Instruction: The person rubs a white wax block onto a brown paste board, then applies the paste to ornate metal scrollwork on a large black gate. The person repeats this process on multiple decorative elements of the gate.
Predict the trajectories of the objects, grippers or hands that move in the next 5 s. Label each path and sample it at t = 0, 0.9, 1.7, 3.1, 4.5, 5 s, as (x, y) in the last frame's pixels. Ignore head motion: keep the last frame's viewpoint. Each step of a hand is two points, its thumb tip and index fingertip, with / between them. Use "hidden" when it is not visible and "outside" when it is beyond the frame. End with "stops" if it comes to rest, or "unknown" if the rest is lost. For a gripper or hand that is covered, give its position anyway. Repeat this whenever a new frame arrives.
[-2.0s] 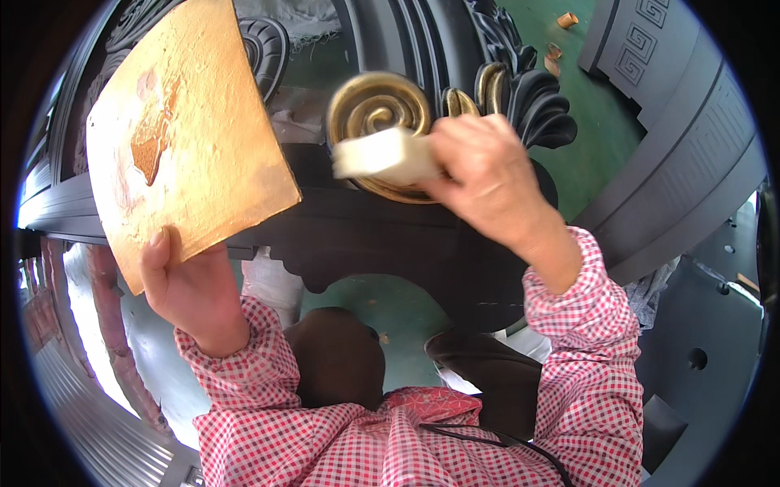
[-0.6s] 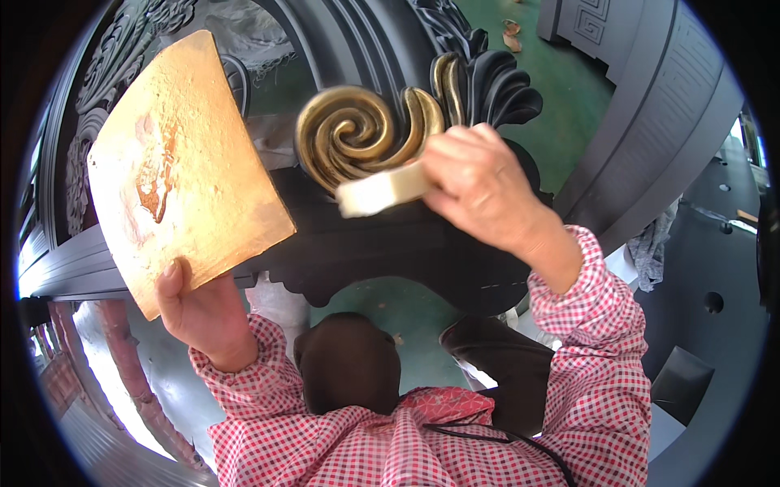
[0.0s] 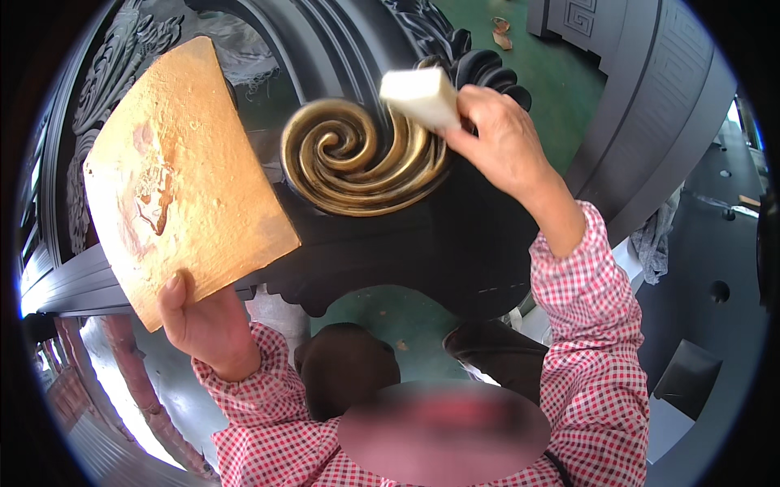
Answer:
gold-brown paste board: (183, 185) (200, 176) (194, 185) hidden (197, 183) (195, 183)
white sponge-like block: (422, 99) (411, 79) (492, 47) (418, 76) (424, 128) (478, 70)
left hand: (171, 281)/(161, 230) (182, 268)/(173, 219) (182, 274)/(174, 226) unknown
right hand: (444, 126)/(455, 112) (438, 101)/(453, 91) (479, 80)/(472, 63) (446, 104)/(459, 93) (454, 166)/(454, 150) (482, 99)/(487, 79)

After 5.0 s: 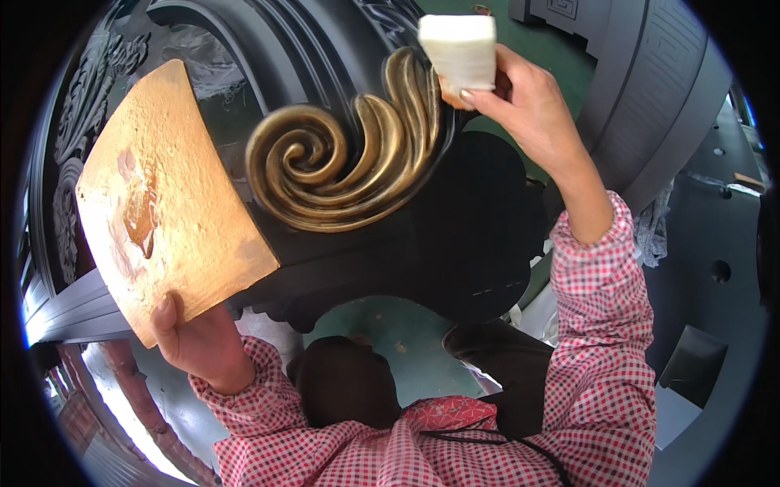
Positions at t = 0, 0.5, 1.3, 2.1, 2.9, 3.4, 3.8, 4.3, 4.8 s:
gold-brown paste board: (168, 207) (165, 209) (160, 213) (176, 200) (258, 53) (248, 56) (263, 56) stops
white sponge-like block: (461, 57) (438, 20) (452, 5) (480, 1) (347, 225) (331, 193) (357, 211) (348, 200) (346, 212)
right hand: (467, 90)/(472, 67) (460, 48)/(479, 42) (461, 32)/(472, 23) (470, 25)/(472, 20) (388, 202)/(340, 224) (381, 260)/(362, 234) (409, 281)/(411, 278) (440, 384)/(433, 374) (439, 385)/(438, 378)

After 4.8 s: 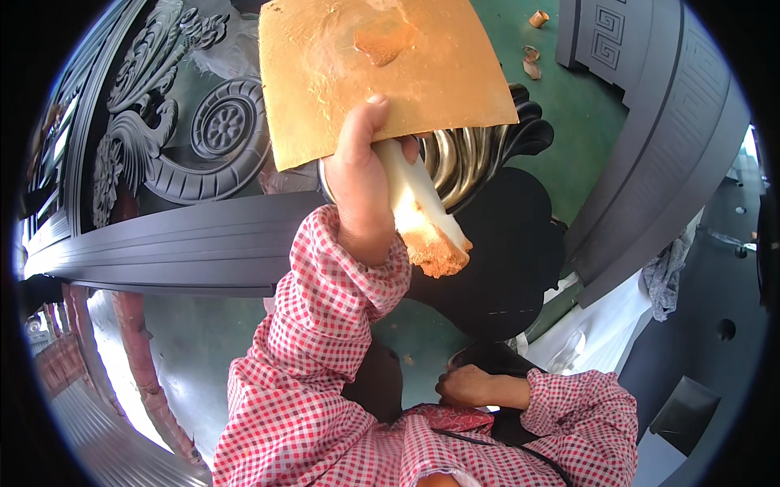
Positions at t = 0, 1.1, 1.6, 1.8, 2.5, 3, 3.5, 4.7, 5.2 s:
gold-brown paste board: (383, 67) (435, 135) (456, 169) (446, 162) (293, 200) (307, 200) stops
white sponge-like block: (423, 212) (571, 306) (519, 152) (487, 195) (510, 88) (534, 65) (533, 63) (535, 61) (513, 75)
left hand: (375, 105)/(395, 88) (427, 203)/(425, 156) (448, 237)/(443, 192) (437, 236)/(429, 186) (261, 284)/(254, 238) (281, 290)/(272, 241) stops
right hand: (448, 400)/(448, 393) (537, 359)/(517, 297) (527, 186)/(547, 169) (507, 197)/(530, 188) (510, 117)/(526, 104) (534, 92)/(551, 88) (529, 84)/(546, 79) (528, 89)/(544, 88) (517, 100)/(537, 93)

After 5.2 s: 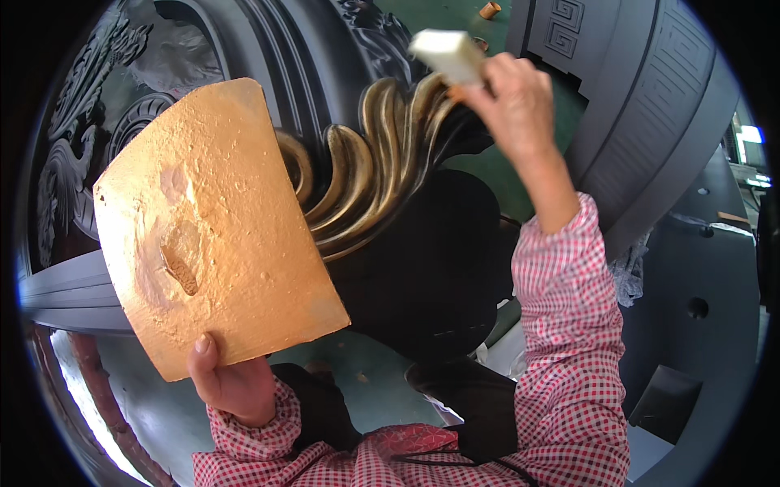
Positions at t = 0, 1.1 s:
gold-brown paste board: (212, 236) (192, 258)
white sponge-like block: (450, 60) (395, 116)
left hand: (195, 342)/(183, 287) (181, 362)/(163, 312)
right hand: (455, 89)/(479, 80) (425, 146)/(429, 125)

